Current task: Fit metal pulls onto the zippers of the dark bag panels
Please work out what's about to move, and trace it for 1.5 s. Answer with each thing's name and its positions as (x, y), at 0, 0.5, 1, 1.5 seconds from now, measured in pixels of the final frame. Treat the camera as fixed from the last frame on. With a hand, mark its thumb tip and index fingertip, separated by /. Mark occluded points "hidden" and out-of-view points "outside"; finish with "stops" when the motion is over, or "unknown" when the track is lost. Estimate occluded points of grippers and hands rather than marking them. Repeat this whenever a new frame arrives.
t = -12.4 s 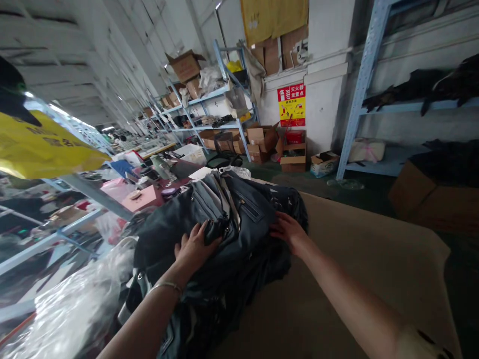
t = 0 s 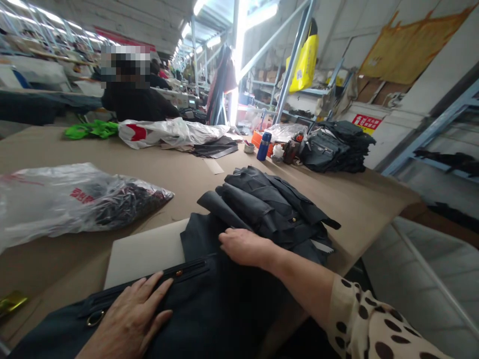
dark zippered bag panel: (213, 244) (237, 251) (234, 275) (237, 320)
left hand: (169, 309)/(172, 282) (166, 306)/(168, 279) (186, 296)/(194, 278) (209, 291)/(220, 273)
right hand: (222, 249)/(224, 247) (252, 237)/(250, 232) (236, 234)/(242, 242) (213, 242)/(202, 274)

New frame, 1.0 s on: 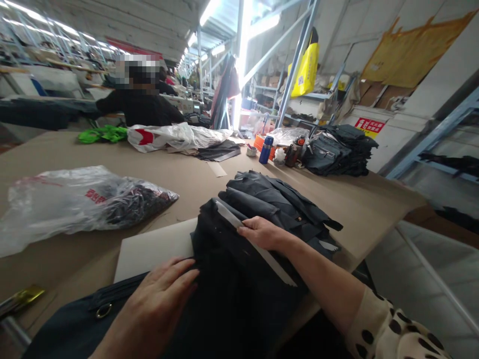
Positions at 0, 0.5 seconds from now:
dark zippered bag panel: (236, 274) (271, 331)
left hand: (190, 292)/(197, 275) (212, 287)/(222, 270)
right hand: (237, 234)/(243, 242) (216, 241)/(205, 271)

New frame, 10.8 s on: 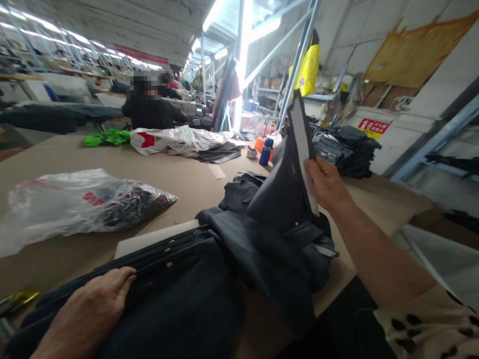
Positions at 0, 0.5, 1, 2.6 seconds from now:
dark zippered bag panel: (284, 184) (192, 288) (208, 294) outside
right hand: (306, 164)/(299, 169) (228, 223)/(213, 216) (212, 274)/(196, 218) outside

